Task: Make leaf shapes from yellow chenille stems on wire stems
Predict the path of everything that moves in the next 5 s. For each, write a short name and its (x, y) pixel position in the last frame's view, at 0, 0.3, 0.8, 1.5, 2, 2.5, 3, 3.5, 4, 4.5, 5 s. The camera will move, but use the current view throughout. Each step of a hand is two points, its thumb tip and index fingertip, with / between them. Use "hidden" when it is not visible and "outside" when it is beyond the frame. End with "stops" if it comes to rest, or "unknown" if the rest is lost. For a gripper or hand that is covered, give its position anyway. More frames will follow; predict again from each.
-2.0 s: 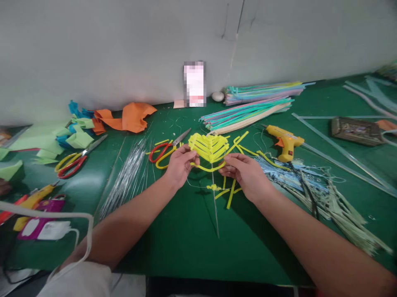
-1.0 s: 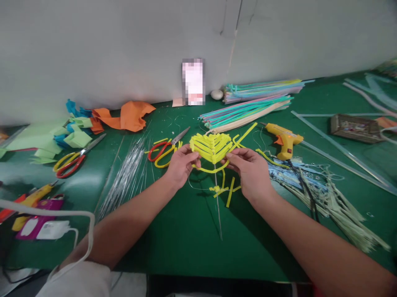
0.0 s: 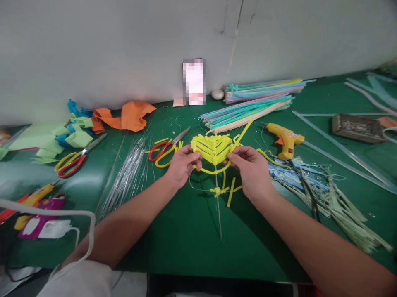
left hand: (202, 154)/(198, 153) (202, 155)/(196, 154) (201, 153)/(197, 152) (201, 153)/(197, 153) (202, 154)/(198, 154) (202, 153)/(200, 152) (201, 154)/(200, 152) (200, 152)/(198, 150) (201, 153)/(198, 153) (198, 151)/(197, 151) (195, 146)/(194, 145)
right hand: (226, 154)/(233, 153) (225, 155)/(231, 152) (232, 148)/(231, 153) (230, 148)/(229, 155) (229, 150)/(230, 155) (227, 153)/(233, 154) (225, 154)/(228, 152) (223, 155)/(224, 156) (223, 155)/(228, 154) (224, 151)/(225, 159) (218, 164)/(220, 170)

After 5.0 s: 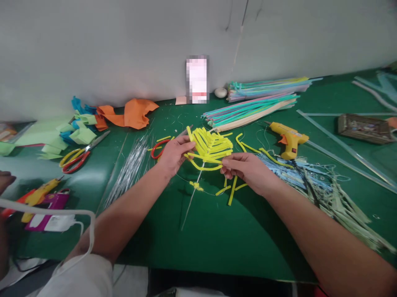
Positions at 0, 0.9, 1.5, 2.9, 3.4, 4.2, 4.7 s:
yellow chenille leaf on wire stem: (210, 146) (230, 128) (234, 131) (256, 132) (258, 132) (264, 132) (263, 131)
scissors with red and yellow handles: (166, 146) (166, 146) (166, 146) (172, 143) (169, 135) (195, 150) (198, 151)
left hand: (197, 144)/(197, 143) (193, 159)/(196, 147) (205, 157)/(212, 153) (177, 147)/(173, 147) (167, 146)/(162, 141) (181, 156)/(186, 142) (184, 155)/(190, 143)
right hand: (220, 162)/(222, 168) (233, 147)/(233, 153) (227, 153)/(223, 156) (231, 149)/(231, 153) (233, 148)/(232, 151) (237, 145)/(236, 149) (236, 147)/(235, 151)

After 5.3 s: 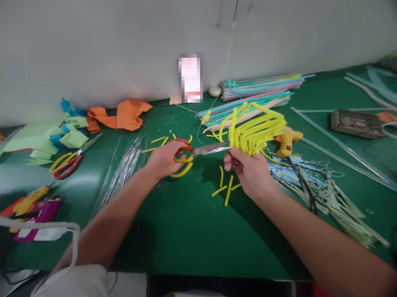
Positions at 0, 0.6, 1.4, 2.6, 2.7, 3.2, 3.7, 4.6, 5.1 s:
yellow chenille leaf on wire stem: (254, 130) (252, 131) (250, 133) (234, 140) (235, 141) (238, 138) (253, 133) (216, 154) (217, 170)
scissors with red and yellow handles: (192, 153) (191, 153) (191, 155) (189, 164) (189, 164) (185, 150) (167, 139) (162, 144) (162, 144)
left hand: (184, 156)/(185, 149) (183, 155)/(185, 148) (184, 159)/(185, 150) (186, 166)/(180, 167) (185, 166)/(180, 167) (186, 155)/(179, 155) (169, 145)/(160, 146) (196, 154)/(196, 154) (200, 163)/(201, 162)
right hand: (229, 148)/(228, 154) (230, 149)/(229, 154) (227, 152)/(227, 157) (221, 157)/(223, 163) (221, 156)/(223, 163) (222, 153)/(224, 159) (228, 147)/(227, 150) (258, 136)/(228, 144) (238, 139)/(227, 144)

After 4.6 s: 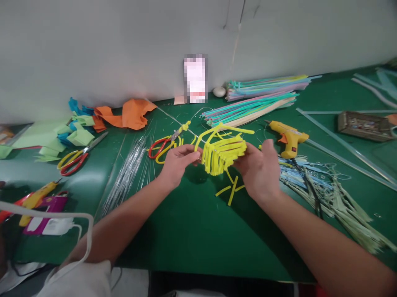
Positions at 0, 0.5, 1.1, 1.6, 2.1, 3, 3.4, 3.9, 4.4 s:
yellow chenille leaf on wire stem: (221, 153) (222, 169) (218, 162) (217, 159) (218, 162) (215, 159) (214, 160) (215, 160) (216, 166)
left hand: (201, 154)/(201, 153) (205, 162)/(206, 162) (200, 153)/(201, 154) (199, 153)/(200, 153) (200, 156)/(203, 155) (198, 152)/(200, 152) (197, 151)/(197, 150) (198, 152)/(199, 152) (200, 156)/(203, 156)
right hand: (265, 137)/(233, 145) (244, 139)/(232, 144) (234, 147)/(231, 149) (235, 145)/(231, 148) (233, 146)/(231, 149) (231, 148)/(228, 148) (228, 150)/(228, 151) (228, 151)/(227, 150) (225, 154)/(224, 148)

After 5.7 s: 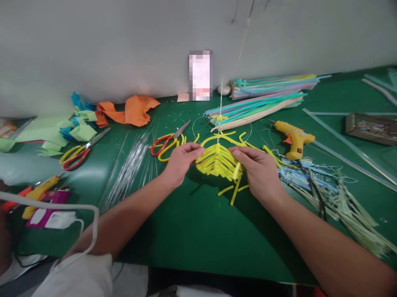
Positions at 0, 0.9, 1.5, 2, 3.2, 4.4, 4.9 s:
yellow chenille leaf on wire stem: (218, 159) (208, 158) (204, 162) (219, 143) stops
left hand: (206, 150)/(204, 151) (196, 144)/(195, 145) (198, 143)/(197, 145) (212, 160)/(213, 158) (219, 163)/(213, 168) (220, 166)/(215, 167) (220, 163)/(213, 167)
right hand: (233, 152)/(230, 151) (223, 158)/(223, 159) (213, 171)/(215, 171) (227, 154)/(227, 158) (220, 159)/(221, 163) (220, 161)/(223, 167) (219, 162)/(224, 165)

